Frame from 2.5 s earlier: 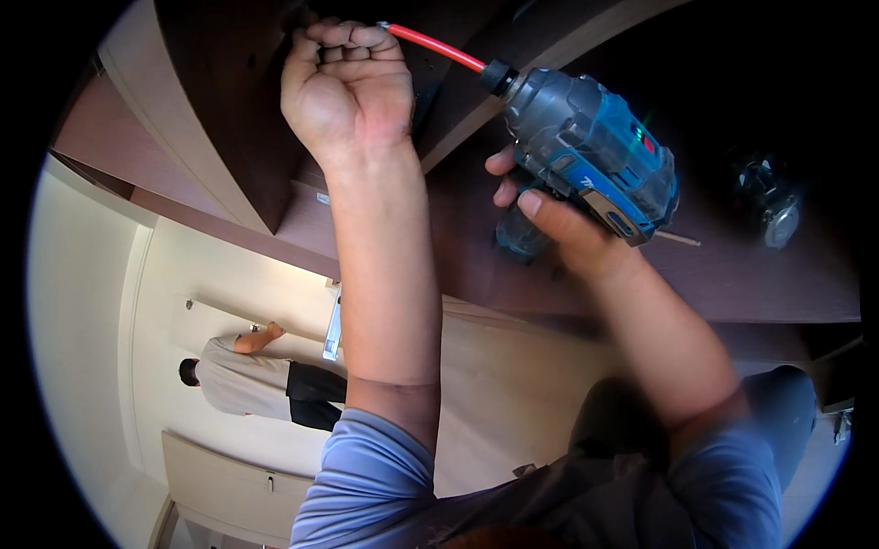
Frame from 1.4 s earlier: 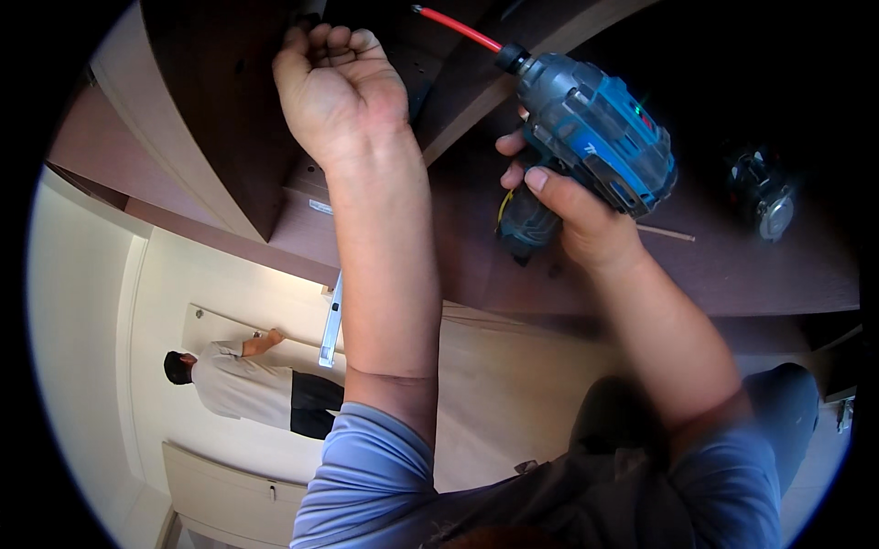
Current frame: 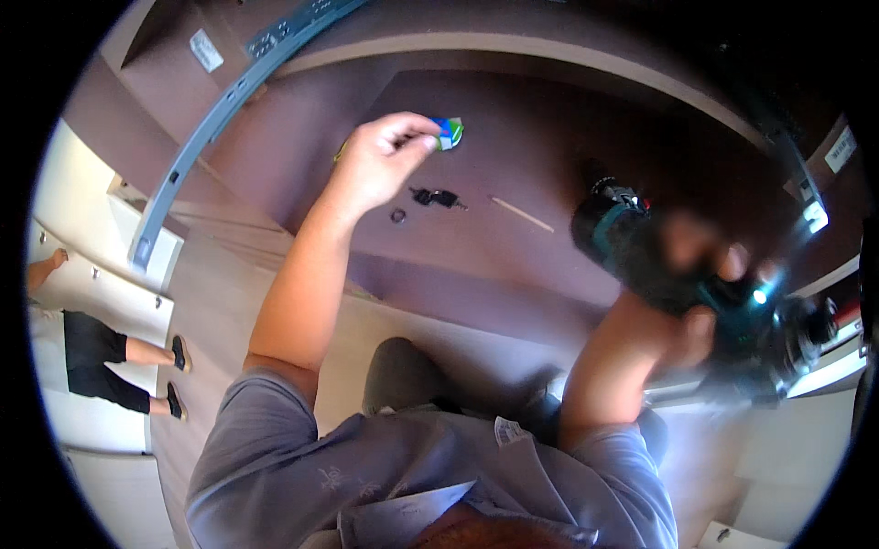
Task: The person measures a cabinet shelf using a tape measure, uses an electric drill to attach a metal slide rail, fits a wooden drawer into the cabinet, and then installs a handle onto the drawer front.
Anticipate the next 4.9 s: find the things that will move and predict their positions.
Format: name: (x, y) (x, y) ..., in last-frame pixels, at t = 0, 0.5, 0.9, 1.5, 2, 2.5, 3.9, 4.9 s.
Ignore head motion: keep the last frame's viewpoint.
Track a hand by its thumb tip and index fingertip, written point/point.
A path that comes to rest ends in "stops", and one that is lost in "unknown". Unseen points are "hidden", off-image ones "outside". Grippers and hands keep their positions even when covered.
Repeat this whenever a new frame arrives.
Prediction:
blue cordless drill with red bit: (728, 323) (744, 357) (734, 392) (794, 454) (670, 385) (606, 301) (587, 275) (528, 320)
left hand: (427, 147)/(431, 139) (383, 205)/(385, 198) (475, 91)/(478, 45) (452, 166)/(455, 124) (359, 231)/(362, 221) (393, 68)/(401, 16) unknown
right hand: (692, 326)/(771, 261) (714, 354)/(783, 304) (688, 375)/(766, 333) (754, 426)/(836, 372) (614, 376)/(648, 339) (565, 326)/(575, 286) (567, 320)/(561, 280) (501, 356)/(501, 327)

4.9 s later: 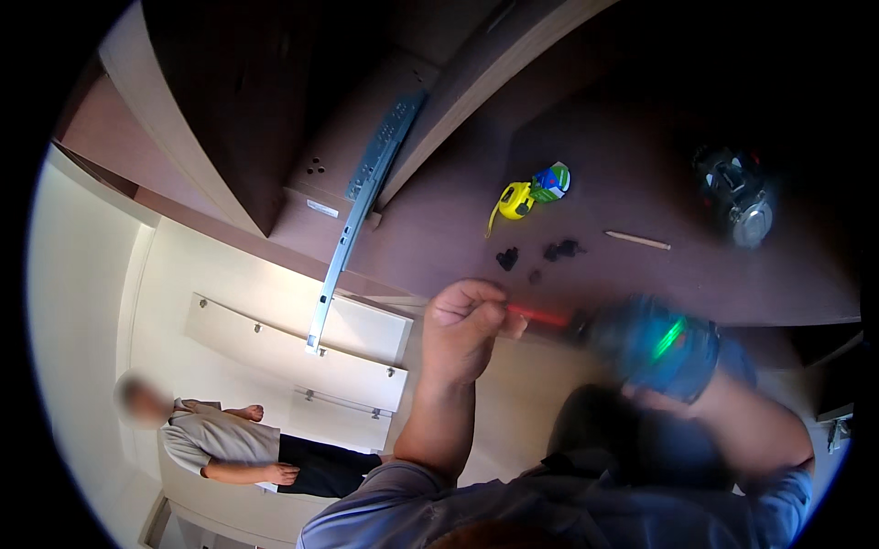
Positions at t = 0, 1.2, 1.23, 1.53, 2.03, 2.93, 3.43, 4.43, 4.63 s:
left hand: (488, 311)/(494, 297) (574, 291)/(566, 267) (574, 292)/(566, 267) (538, 287)/(531, 272) (315, 38)/(333, 10) (326, 22)/outside (330, 30)/(319, 16) (325, 27)/(332, 11) (321, 22)/(336, 7)
right hand: (625, 396)/(617, 362) (786, 511)/(837, 427) unknown

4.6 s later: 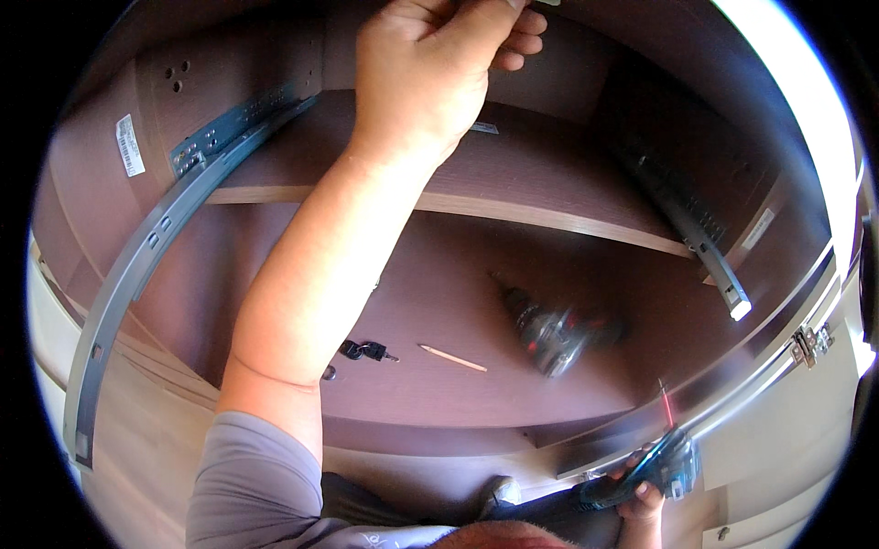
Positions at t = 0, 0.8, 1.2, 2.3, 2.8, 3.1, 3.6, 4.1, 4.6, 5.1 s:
blue cordless drill with red bit: (668, 467) (663, 465) (663, 464) (592, 358) (471, 279) (427, 249) (400, 253) (369, 203) (364, 186) (374, 175)
right hand: (638, 487)/(648, 446) (637, 485)/(645, 443) (637, 482)/(644, 442) (547, 391)/(539, 312) (478, 321)/(451, 236) (470, 286)/(435, 198) (456, 295)/(431, 202) (415, 254)/(408, 164) (417, 239)/(401, 155) (397, 219)/(392, 170)

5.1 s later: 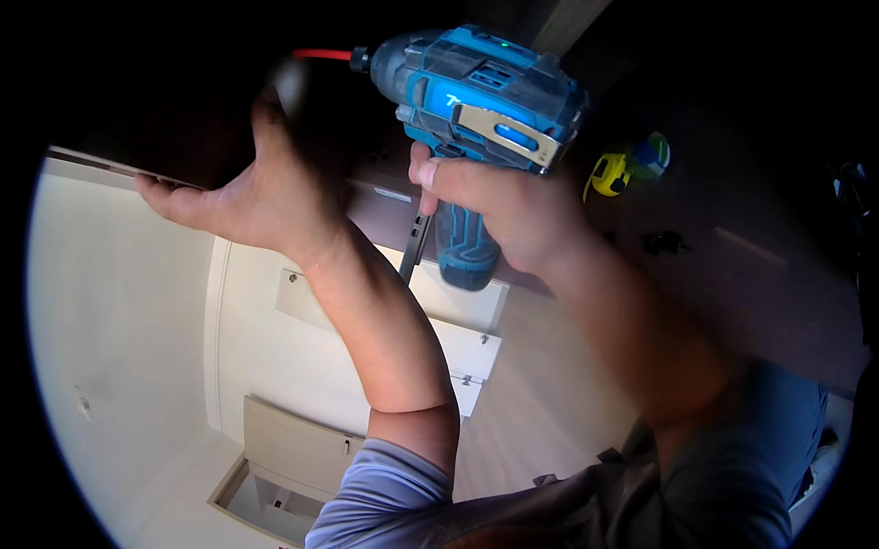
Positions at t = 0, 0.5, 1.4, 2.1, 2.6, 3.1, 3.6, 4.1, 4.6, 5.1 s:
blue cordless drill with red bit: (481, 113) (515, 171) (658, 289) (747, 284) (752, 255) (746, 276) stops
left hand: (261, 97)/(157, 153) (269, 100)/(162, 164) (515, 274)/(476, 246) (648, 227)/(651, 218) (644, 230)/(651, 224) (637, 237)/(643, 230) (632, 239)/(640, 235) (632, 243)/(638, 237) (622, 233)/(631, 229) (640, 256)/(649, 250)
right hand: (425, 176)/(414, 145) (462, 229)/(457, 175) (573, 341)/(601, 250) (795, 340)/(787, 235) (799, 298)/(781, 211) (771, 349)/(774, 288) (761, 330)/(757, 268) (762, 333)/(757, 272) (758, 326)/(741, 272) (742, 439)/(736, 428)

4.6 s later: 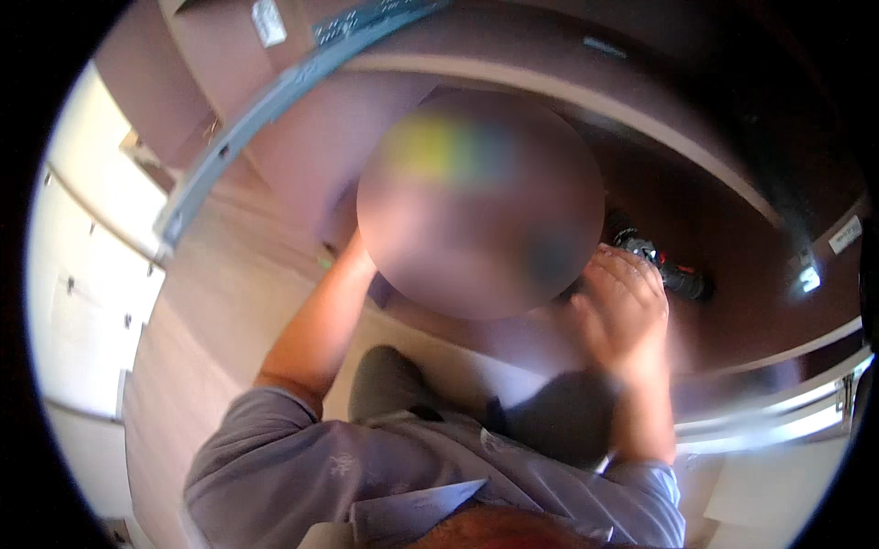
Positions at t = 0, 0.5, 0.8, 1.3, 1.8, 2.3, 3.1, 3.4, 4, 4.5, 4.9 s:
left hand: (428, 203)/(434, 203) (437, 228)/(444, 226) (442, 228)/(449, 225) (459, 219)/(461, 216) (441, 236)/(443, 234) (468, 209)/(469, 204) (434, 159)/(441, 155) (433, 218)/(437, 209) (521, 485)/(537, 480) unknown
right hand: (583, 302)/(590, 269) (561, 374)/(563, 365) (475, 440)/(481, 414) unknown

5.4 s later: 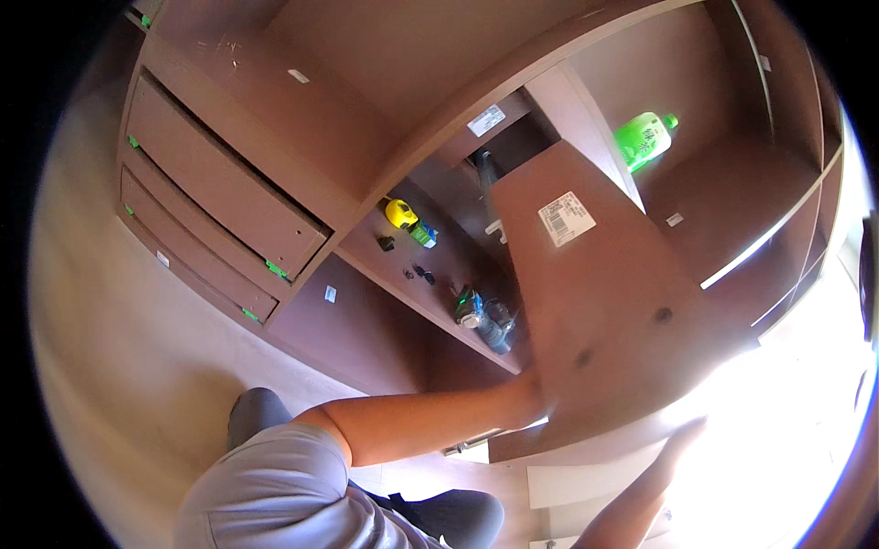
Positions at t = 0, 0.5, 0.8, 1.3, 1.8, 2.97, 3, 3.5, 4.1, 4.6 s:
brown wooden drawer: (611, 316) (630, 268) (632, 273) (631, 271) (618, 245) (551, 236) (547, 234) (546, 229) (552, 224) (552, 225)
left hand: (575, 407)/(584, 363) (595, 384)/(581, 323) (597, 387)/(586, 324) (593, 375)/(584, 309) (590, 353)/(577, 293) (541, 347)/(555, 327) (536, 343)/(550, 324) (518, 267)/(520, 267) (517, 230)/(512, 232) (494, 279)/(495, 271)
right hand: (708, 416)/(694, 409) (676, 341)/(661, 345) (656, 336)/(647, 343) (643, 334)/(637, 340) (671, 317)/(664, 323) (664, 287)/(658, 303) (660, 280)/(653, 297) (572, 259)/(584, 239) (532, 279)/(562, 235) (526, 255)/(553, 219)

